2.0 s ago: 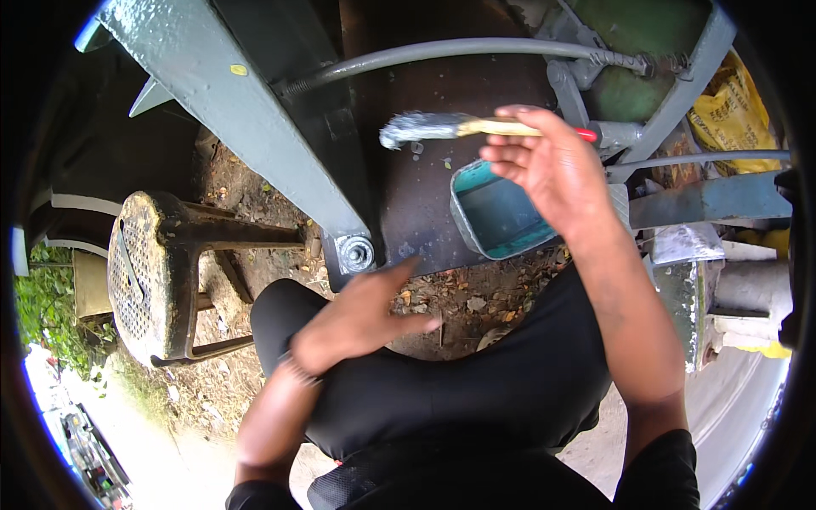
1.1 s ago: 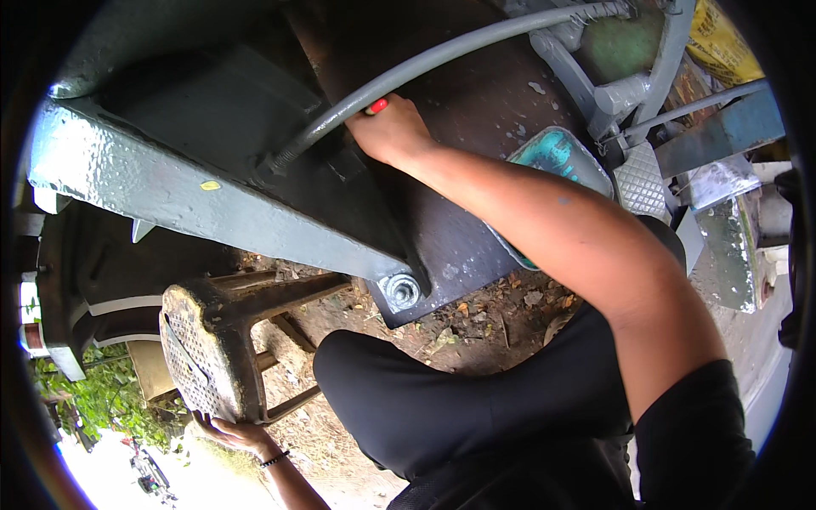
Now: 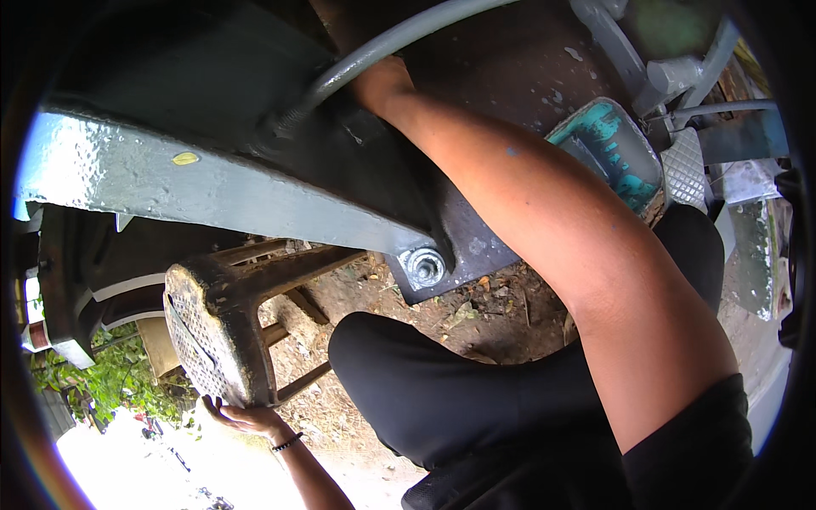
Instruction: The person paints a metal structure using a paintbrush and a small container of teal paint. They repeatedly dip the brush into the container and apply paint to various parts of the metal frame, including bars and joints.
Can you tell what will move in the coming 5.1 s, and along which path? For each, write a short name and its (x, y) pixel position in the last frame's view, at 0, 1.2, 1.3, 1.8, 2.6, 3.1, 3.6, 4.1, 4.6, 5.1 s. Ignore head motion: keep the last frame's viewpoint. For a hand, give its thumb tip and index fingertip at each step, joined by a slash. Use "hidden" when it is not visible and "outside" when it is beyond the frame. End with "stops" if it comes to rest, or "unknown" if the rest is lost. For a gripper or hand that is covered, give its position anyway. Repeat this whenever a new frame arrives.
paintbrush with red-tipped wooden handle: hidden (402, 94) (400, 105) (382, 123) (435, 142) (442, 145) (420, 142) (413, 113) (429, 141) (458, 167)
left hand: (216, 401)/(206, 394) (230, 415)/(217, 404) (231, 419)/(220, 407) (234, 420)/(221, 407) (244, 425)/(226, 411) stops
right hand: (340, 79)/(352, 70) (387, 92)/(389, 82) (383, 99)/(386, 94) (369, 119)/(366, 106) (427, 148)/(423, 141) (432, 150)/(421, 135) (417, 138)/(409, 129) (405, 113)/(398, 106) (427, 143)/(422, 126) (448, 159)/(447, 151)

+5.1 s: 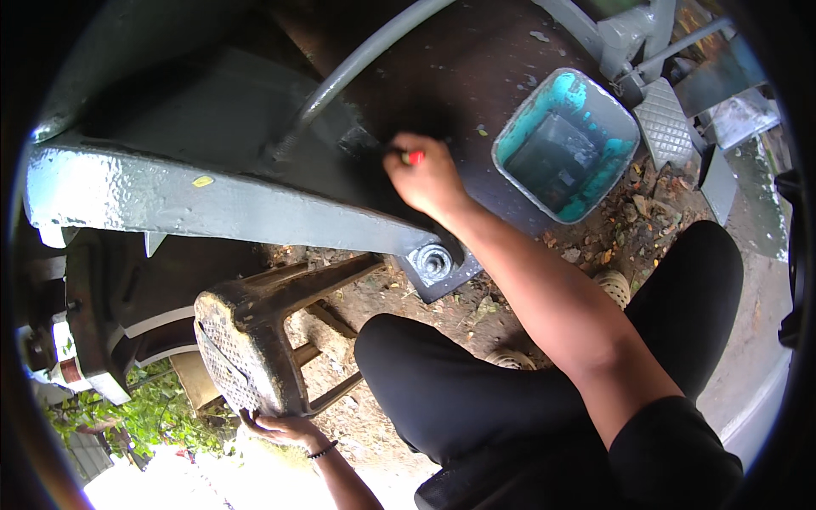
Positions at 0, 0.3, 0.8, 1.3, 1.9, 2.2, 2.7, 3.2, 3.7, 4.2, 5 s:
paintbrush with red-tipped wooden handle: (399, 154) (381, 138) (387, 147) (384, 152) (770, 150) (739, 189) (695, 249) (698, 243) (704, 217) (718, 199) (733, 197)
left hand: (252, 420)/(241, 409) (251, 420)/(239, 407) (252, 415)/(241, 406) (249, 416)/(240, 406) (225, 370)/(215, 363) (226, 369)/(214, 366) (226, 373)/(214, 376) (226, 370)/(216, 373) (226, 375)/(215, 378) (454, 318)/(397, 268) (564, 202)/(485, 130)
right hand: (387, 149)/(388, 143) (372, 145)/(375, 137) (385, 148)/(387, 144) (380, 159)/(384, 148) (775, 175)/(761, 136) (749, 194)/(739, 171) (694, 267)/(696, 246) (693, 265)/(698, 244) (705, 242)/(710, 221) (721, 217)/(720, 195) (748, 213)/(737, 186)

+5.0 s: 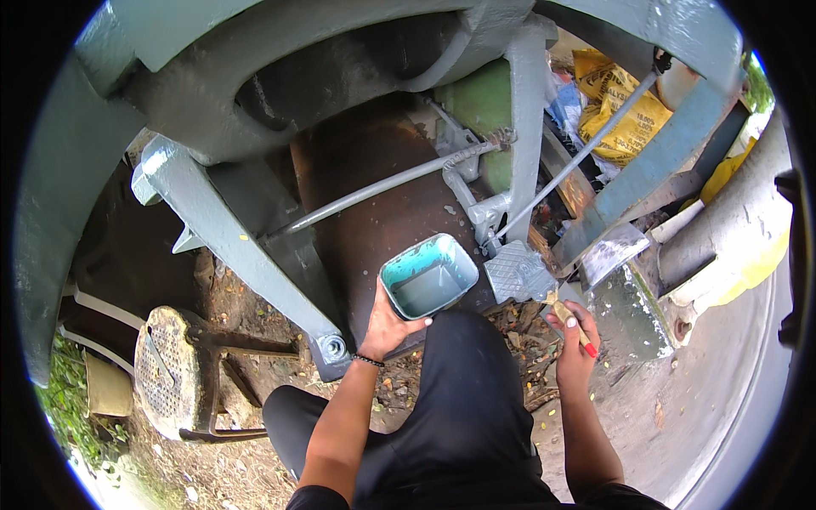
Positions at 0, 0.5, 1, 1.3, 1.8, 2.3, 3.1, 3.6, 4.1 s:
paintbrush with red-tipped wooden handle: (560, 310) (526, 276) (426, 254) (390, 251) (381, 256) (444, 255) (317, 224) (410, 202) (325, 236)
small teal plastic paint container: (428, 277) (365, 259) (374, 265) (345, 276) stops
left hand: (430, 322)/(389, 269) (397, 289)/(337, 273) (396, 324)/(354, 299) (365, 400)/(344, 370) (345, 380)/(332, 364) (203, 384)/(187, 371) (161, 417)/(156, 416) stops
right hand: (573, 317)/(567, 303) (540, 287)/(532, 268) (437, 252)/(428, 246) (389, 253)/(390, 247) (381, 253)/(388, 251) (472, 253)/(464, 258) (330, 221)/(334, 218) (405, 216)/(409, 207) (335, 240)/(337, 226)

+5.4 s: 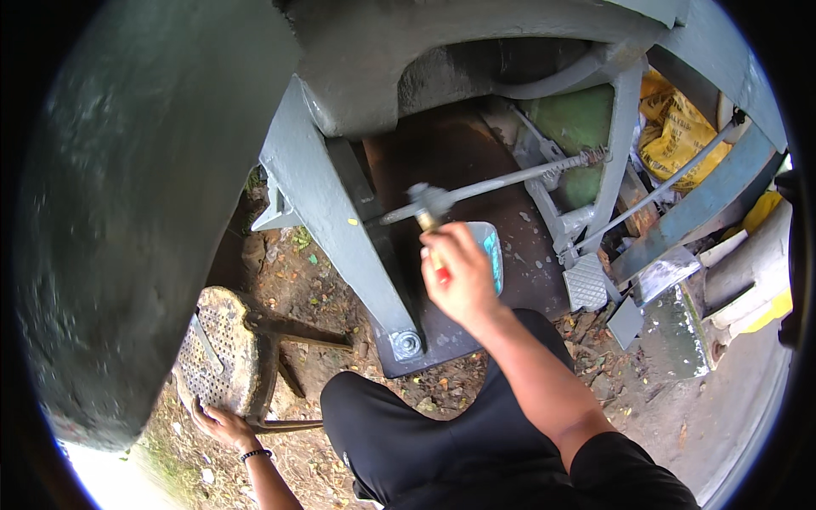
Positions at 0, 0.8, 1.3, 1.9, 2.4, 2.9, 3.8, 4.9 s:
paintbrush with red-tipped wooden handle: (430, 228) (402, 200) (411, 227) (407, 245) (390, 234) (405, 266) (401, 262) (560, 200)
right hand: (436, 247)/(435, 233) (411, 222)/(409, 211) (421, 237)/(419, 229) (411, 263)/(412, 250) (396, 254)/(393, 242) (408, 286)/(407, 275) (407, 284)/(405, 272) (555, 211)/(555, 200)

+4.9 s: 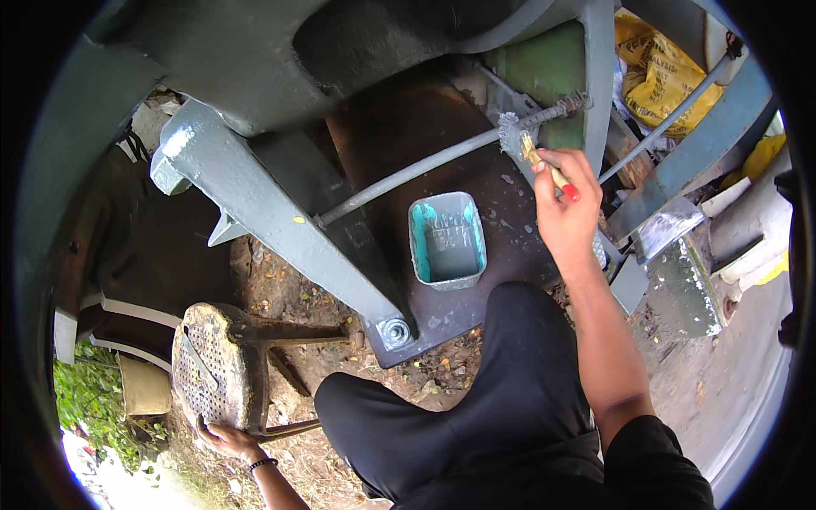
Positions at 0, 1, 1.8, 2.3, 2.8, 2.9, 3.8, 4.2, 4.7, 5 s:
paintbrush with red-tipped wooden handle: (537, 158) (524, 224) (515, 173) (559, 153) (575, 160) (564, 165) (526, 270) (516, 269) (515, 277) (528, 292)
small metal coil spring: (535, 119) (535, 119) (535, 119) (535, 119) (535, 119) (535, 119) (535, 119) (543, 118) (552, 117) (558, 116)
left hand: (203, 427)/(201, 417) (207, 423)/(201, 414) (203, 424)/(200, 416) (202, 422)/(200, 414) (202, 422)/(199, 415) (202, 423)/(200, 415) (267, 378)/(258, 366) (548, 118)/(525, 95) (576, 132)/(562, 141) (569, 130)/(550, 131)
right hand: (533, 172)/(531, 159) (541, 230)/(538, 217) (528, 176)/(524, 170) (565, 160)/(558, 154) (586, 162)/(575, 158) (578, 168)/(569, 162) (535, 281)/(528, 269) (522, 286)/(519, 275) (514, 281)/(512, 273) (515, 281)/(515, 274)

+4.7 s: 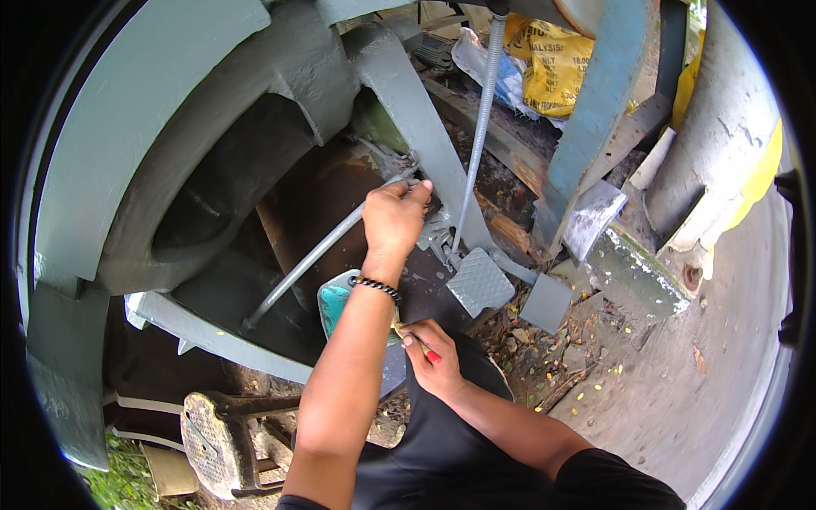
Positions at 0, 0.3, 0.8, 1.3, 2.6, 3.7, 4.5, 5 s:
paintbrush with red-tipped wooden handle: (408, 334) (423, 345) (425, 337) (427, 335) (387, 200) (341, 278) (373, 170) (357, 167)
left hand: (426, 184)/(421, 195) (427, 181)/(413, 187) (424, 178)/(411, 188) (420, 181)/(412, 182) (303, 422)/(295, 411) (306, 425)/(307, 420) (300, 427)/(302, 420) (300, 428)/(303, 422)
right hand: (407, 338)/(403, 331) (408, 337)/(406, 332) (412, 334)/(408, 328) (420, 331)/(414, 329) (395, 229)/(387, 212) (354, 284)/(346, 274) (358, 155)/(372, 147) (351, 160)/(356, 156)

